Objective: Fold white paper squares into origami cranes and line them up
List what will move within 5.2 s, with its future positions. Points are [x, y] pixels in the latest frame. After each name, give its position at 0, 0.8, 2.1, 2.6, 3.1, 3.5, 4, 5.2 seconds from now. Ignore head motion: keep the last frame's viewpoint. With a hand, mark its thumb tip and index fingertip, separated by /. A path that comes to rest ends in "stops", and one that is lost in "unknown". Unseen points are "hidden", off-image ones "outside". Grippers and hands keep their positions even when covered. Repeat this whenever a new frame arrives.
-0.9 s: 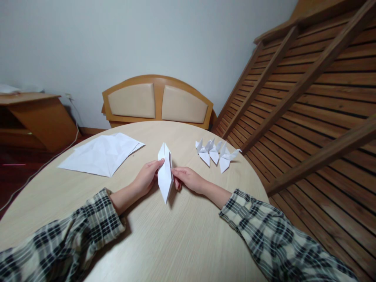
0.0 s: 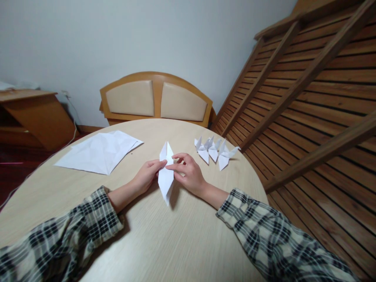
left hand: [168, 162]/[167, 169] [171, 165]/[172, 170] [172, 166]/[172, 172] [173, 167]/[173, 173] [170, 163]/[171, 174] [170, 162]/[167, 173] [168, 162]/[167, 168] [174, 176]/[174, 177]
right hand: [174, 170]/[166, 169] [173, 164]/[174, 165] [172, 162]/[176, 171] [172, 163]/[177, 172] [173, 162]/[178, 172] [172, 164]/[178, 171] [175, 161]/[177, 170] [170, 166]/[170, 165]

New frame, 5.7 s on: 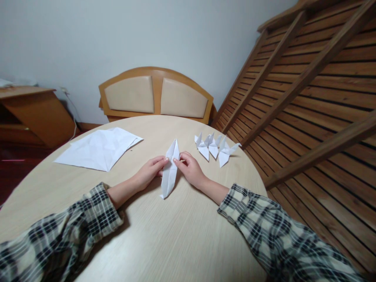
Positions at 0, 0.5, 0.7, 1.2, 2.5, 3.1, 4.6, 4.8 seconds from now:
partly folded white paper crane: [170, 168] [165, 167] [165, 167] [165, 168] [169, 152] [169, 156] stops
left hand: [170, 159]/[172, 164] [166, 156]/[165, 160] [165, 156]/[162, 160] [166, 157]/[163, 161] [173, 163]/[172, 161] [173, 163]/[172, 163] [170, 158]/[169, 163] [169, 158]/[167, 157]
right hand: [173, 159]/[176, 164] [173, 163]/[173, 149] [172, 168]/[165, 158] [173, 168]/[166, 164] [171, 162]/[177, 164] [170, 163]/[177, 160] [168, 165]/[170, 165] [168, 166]/[170, 166]

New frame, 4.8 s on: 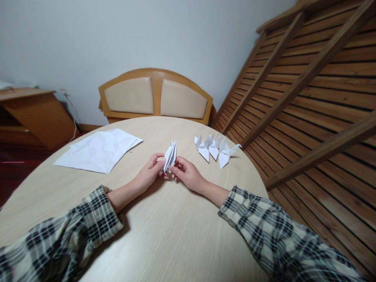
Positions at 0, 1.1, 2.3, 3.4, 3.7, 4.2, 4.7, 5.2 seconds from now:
partly folded white paper crane: [170, 157] [171, 155] [170, 156] [171, 163] [172, 167] [174, 173] [173, 168] [171, 165]
left hand: [169, 160]/[167, 159] [172, 164]/[168, 164] [169, 162]/[165, 163] [172, 167]/[169, 171] [173, 170]/[172, 173] [176, 176]/[172, 178] [175, 172]/[173, 169] [173, 169]/[171, 166]
right hand: [168, 168]/[170, 168] [171, 164]/[172, 167] [172, 162]/[175, 162] [171, 164]/[175, 170] [173, 161]/[176, 173] [177, 157]/[180, 170] [177, 157]/[179, 149] [175, 161]/[178, 149]

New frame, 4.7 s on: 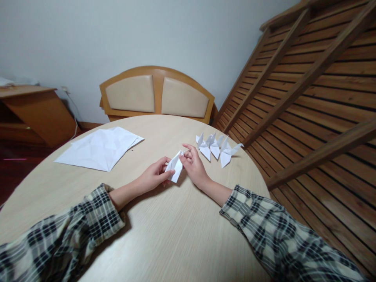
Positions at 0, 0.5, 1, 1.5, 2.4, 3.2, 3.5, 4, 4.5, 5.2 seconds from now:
partly folded white paper crane: [175, 167] [172, 163] [172, 161] [171, 158] [165, 153] [166, 153] [170, 158] [172, 161] [172, 161] [175, 158]
left hand: [177, 171]/[174, 168] [174, 168]/[172, 164] [174, 167]/[171, 163] [172, 165]/[169, 163] [169, 159]/[169, 161] [168, 154]/[166, 162] [171, 158]/[171, 164] [171, 160]/[170, 167] [170, 160]/[169, 167] [172, 165]/[172, 163]
right hand: [179, 156]/[180, 147] [176, 160]/[179, 148] [178, 158]/[181, 151] [180, 153]/[181, 154] [172, 171]/[163, 161] [170, 172]/[172, 172] [176, 159]/[180, 156] [172, 161]/[173, 167] [172, 160]/[175, 167] [171, 162]/[174, 162]

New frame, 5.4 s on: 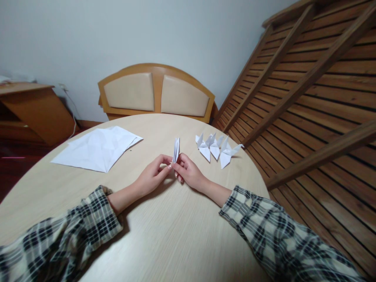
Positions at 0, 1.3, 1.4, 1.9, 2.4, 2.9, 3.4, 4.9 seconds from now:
partly folded white paper crane: [176, 155] [170, 159] [170, 160] [170, 161] [171, 162] [170, 163] [170, 165] [174, 165]
left hand: [172, 166]/[174, 164] [171, 164]/[170, 164] [172, 166]/[171, 164] [174, 168]/[173, 165] [171, 165]/[172, 166] [168, 165]/[173, 162] [171, 164]/[171, 165] [174, 169]/[168, 179]
right hand: [171, 163]/[174, 164] [175, 159]/[175, 156] [173, 162]/[175, 157] [172, 166]/[174, 156] [174, 165]/[172, 162] [176, 165]/[172, 165] [177, 165]/[170, 167] [174, 159]/[178, 164]

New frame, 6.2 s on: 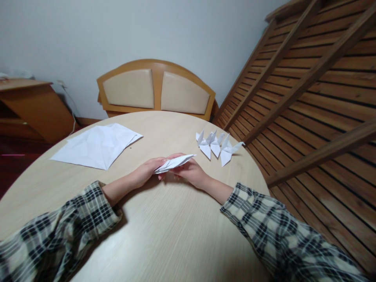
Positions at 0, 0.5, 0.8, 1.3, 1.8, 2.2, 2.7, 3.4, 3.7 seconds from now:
partly folded white paper crane: [175, 163] [172, 162] [173, 162] [178, 172] [178, 180] [179, 183] [179, 181] stops
left hand: [169, 163]/[169, 172] [167, 156]/[172, 168] [173, 165]/[169, 175] [178, 175]/[169, 186] [169, 161]/[170, 156] [171, 164]/[168, 162] stops
right hand: [169, 171]/[167, 159] [171, 162]/[172, 161] [172, 160]/[174, 161] [174, 155]/[176, 162] [167, 165]/[169, 170] [167, 167]/[169, 174] [167, 165]/[169, 170] [171, 160]/[174, 167] [172, 160]/[175, 167]

